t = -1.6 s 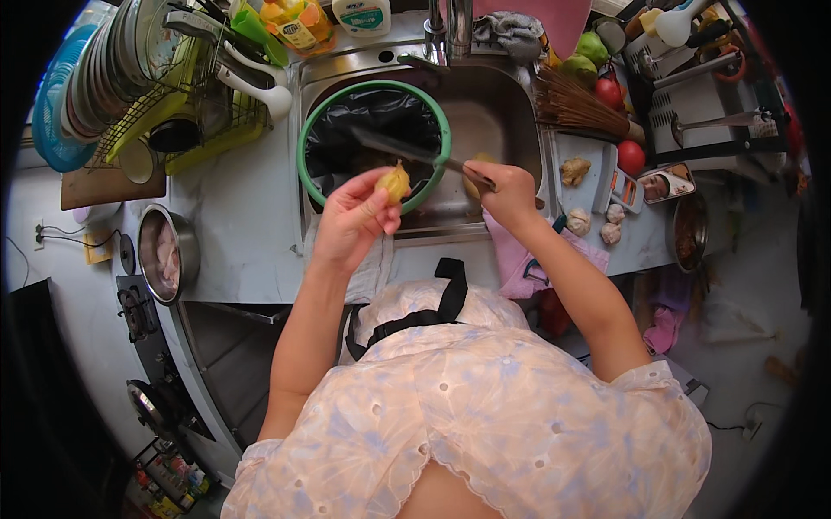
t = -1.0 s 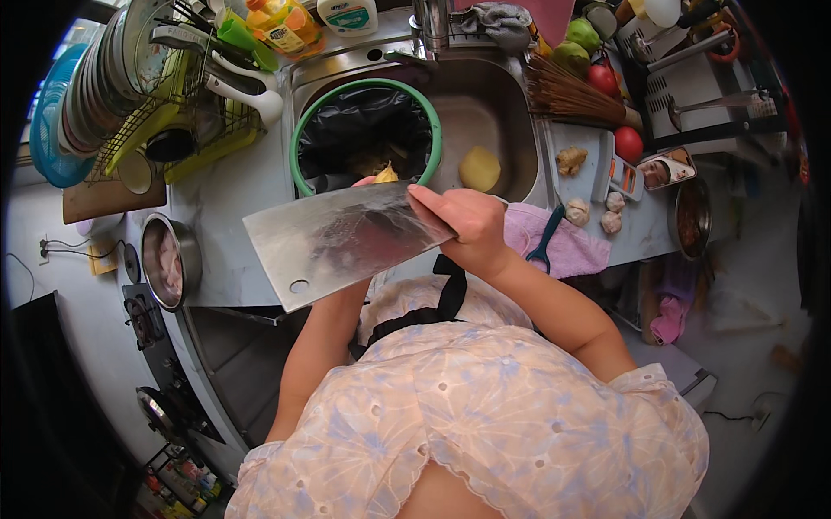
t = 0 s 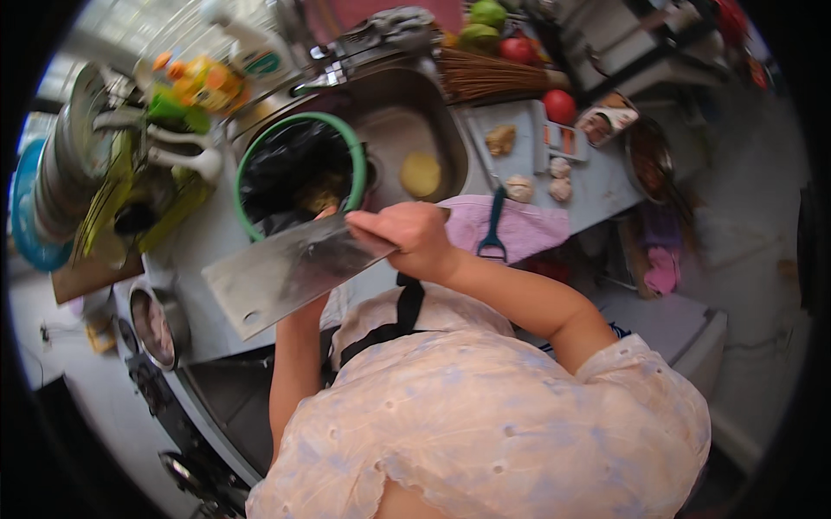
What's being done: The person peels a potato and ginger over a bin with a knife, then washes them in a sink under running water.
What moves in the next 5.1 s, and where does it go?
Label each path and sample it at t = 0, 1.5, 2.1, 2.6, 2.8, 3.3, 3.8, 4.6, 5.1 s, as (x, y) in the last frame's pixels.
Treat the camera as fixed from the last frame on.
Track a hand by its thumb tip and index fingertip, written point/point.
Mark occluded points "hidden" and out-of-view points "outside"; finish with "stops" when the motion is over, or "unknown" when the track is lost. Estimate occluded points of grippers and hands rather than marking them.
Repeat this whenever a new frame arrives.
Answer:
steel cleaver: (301, 266) (308, 300) (301, 272) (295, 291) (300, 279) (305, 180) (298, 293) (309, 263) (303, 213)
left hand: (294, 238)/(325, 211) (303, 241)/(301, 219) (270, 253)/(287, 227) (292, 234)/(297, 210) (289, 241)/(291, 215) (290, 237)/(288, 207) (296, 228)/(292, 206) (285, 238)/(293, 212) (287, 231)/(287, 206)
right hand: (363, 233)/(357, 221) (361, 243)/(343, 227) (349, 213)/(333, 202) (347, 228)/(324, 214) (347, 218)/(331, 206) (381, 177)/(364, 166) (348, 232)/(329, 220) (352, 209)/(341, 196) (360, 192)/(348, 182)

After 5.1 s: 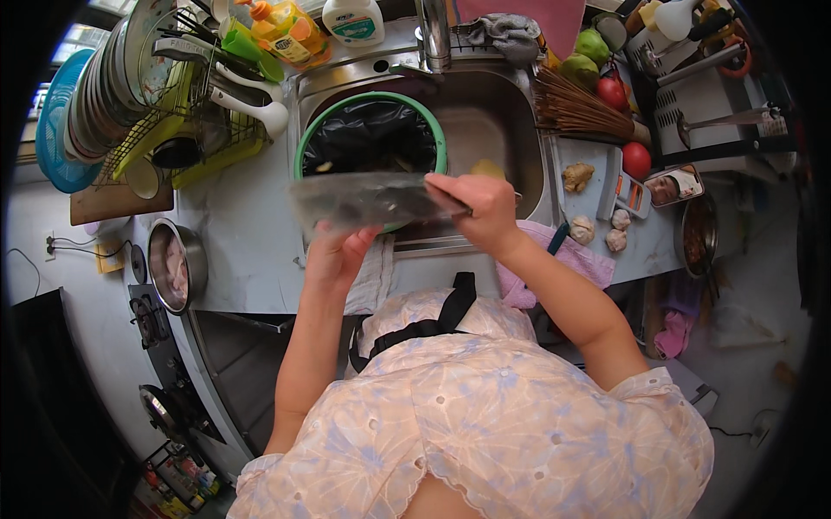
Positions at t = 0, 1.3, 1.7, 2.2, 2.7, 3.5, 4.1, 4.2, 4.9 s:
steel cleaver: (377, 200) (363, 279) (375, 246) (385, 172) (373, 262) (364, 282) (367, 270) stops
left hand: (355, 214)/(358, 186) (367, 209)/(364, 190) (359, 215)/(364, 197) (361, 222)/(352, 183) (346, 205)/(357, 194) (367, 213)/(373, 197) (340, 226)/(358, 205) (329, 224)/(354, 206) (350, 214)/(366, 195)
right hand: (441, 194)/(433, 181) (428, 228)/(418, 211) (435, 210)/(427, 195) (458, 191)/(452, 177) (450, 233)/(436, 214) (439, 245)/(421, 223) (427, 222)/(417, 208) stops

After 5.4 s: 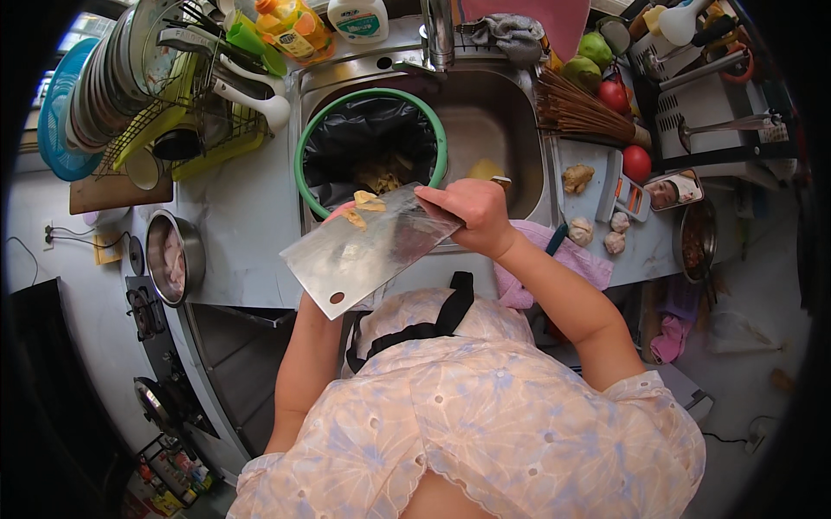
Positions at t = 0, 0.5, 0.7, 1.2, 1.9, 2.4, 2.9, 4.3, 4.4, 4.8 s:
steel cleaver: (371, 247) (384, 177) (362, 240) (358, 257) (394, 210) (381, 250) (410, 264) (431, 291) (415, 304) (360, 297)
small ginger piece: (365, 197) (373, 204) (365, 188) (369, 195) (309, 185) (363, 160) (329, 158) (421, 221) (419, 222) (395, 210)
left hand: (344, 218)/(362, 202) (361, 210)/(365, 188) (327, 211)/(349, 192) (314, 221)/(339, 203) (289, 207)/(301, 178) (349, 160)/(367, 144) (327, 164)/(329, 140) (407, 236)/(415, 213) (405, 234)/(412, 212) (358, 231)/(382, 209)
right hand: (431, 204)/(421, 193) (452, 187)/(449, 176) (430, 207)/(424, 195) (424, 214)/(415, 201) (464, 191)/(455, 178) (437, 205)/(427, 193) (482, 255)/(472, 245) (503, 278)/(508, 266) (498, 276)/(499, 263) (447, 246)/(431, 227)

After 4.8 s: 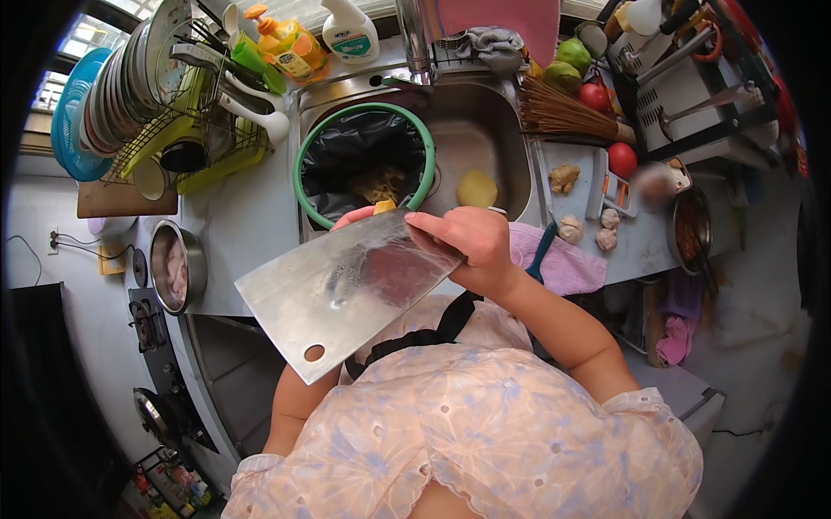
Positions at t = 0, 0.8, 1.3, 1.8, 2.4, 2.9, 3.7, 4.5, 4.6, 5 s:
steel cleaver: (351, 288) (374, 153) (342, 261) (339, 277) (348, 248) (369, 203) (355, 268) (418, 215) (435, 235) (573, 297)
small ginger piece: (384, 208) (360, 196) (370, 191) (377, 199) (358, 193) (359, 198) (362, 206) (316, 199) (342, 195) (513, 207)
left hand: (349, 227)/(372, 208) (360, 209)/(358, 190) (350, 214)/(362, 197) (348, 218)/(366, 198) (335, 223)/(352, 198) (355, 212)/(356, 188) (346, 222)/(358, 206) (317, 201)/(316, 185) (338, 197)/(338, 182) (509, 208)/(507, 193)
right hand: (434, 240)/(416, 219) (442, 180)/(437, 167) (413, 219)/(403, 201) (409, 224)/(400, 209) (411, 204)/(404, 193) (439, 197)/(434, 184) (418, 221)/(407, 207) (487, 233)/(480, 220) (495, 265)/(492, 253) (552, 348)/(551, 348)

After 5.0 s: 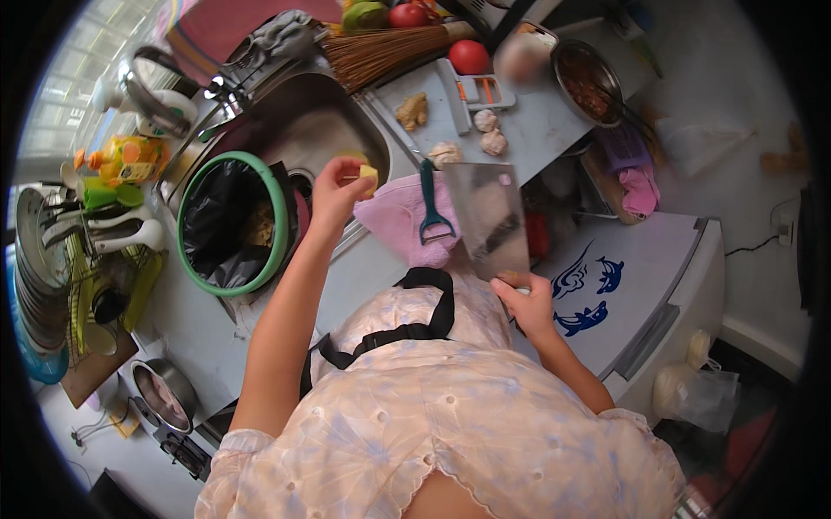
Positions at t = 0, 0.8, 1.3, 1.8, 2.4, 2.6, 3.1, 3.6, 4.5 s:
steel cleaver: (488, 221) (552, 220) (549, 211) (439, 146) (314, 255) (241, 334) (242, 307) (229, 219) (250, 347)
small ginger piece: (367, 176) (437, 137) stops
large knobby ginger piece: (412, 112) (413, 107) (405, 104) (269, 223) (223, 283) (245, 255) (226, 273) (211, 289) (219, 276)
left hand: (370, 177)/(363, 162) (408, 119)/(399, 100) (401, 117)/(392, 100) (266, 226)/(267, 201) (224, 289)/(226, 267) (236, 305)/(245, 283) (218, 304)/(231, 283) (223, 295)/(223, 262) (235, 278)/(228, 255)
right hand: (494, 282)/(495, 282) (539, 274)/(539, 280) (537, 267)/(538, 274) (452, 230)/(453, 235) (307, 259)/(295, 247) (279, 270)/(254, 268) (265, 259)/(251, 255) (283, 206)/(274, 200) (269, 282)/(249, 273)

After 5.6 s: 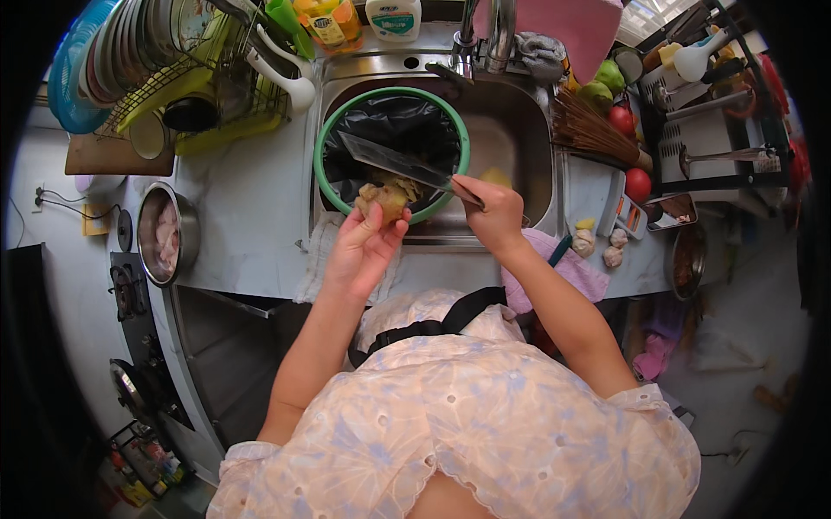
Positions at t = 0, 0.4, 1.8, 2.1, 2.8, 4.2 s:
steel cleaver: (396, 161) (364, 267) (362, 262) (391, 184) (361, 258) (359, 277)
large knobby ginger piece: (382, 201) (381, 196) (388, 191) (405, 221) (397, 186) (388, 192)
left hand: (372, 209)/(383, 193) (361, 210)/(380, 194) (374, 204)/(387, 186) (390, 216)/(399, 189) (366, 203)/(384, 180) (367, 206)/(385, 185)
right hand: (458, 190)/(455, 178) (435, 225)/(429, 206) (432, 223)/(425, 205) (458, 188)/(455, 179) (436, 219)/(430, 203) (434, 231)/(426, 210)

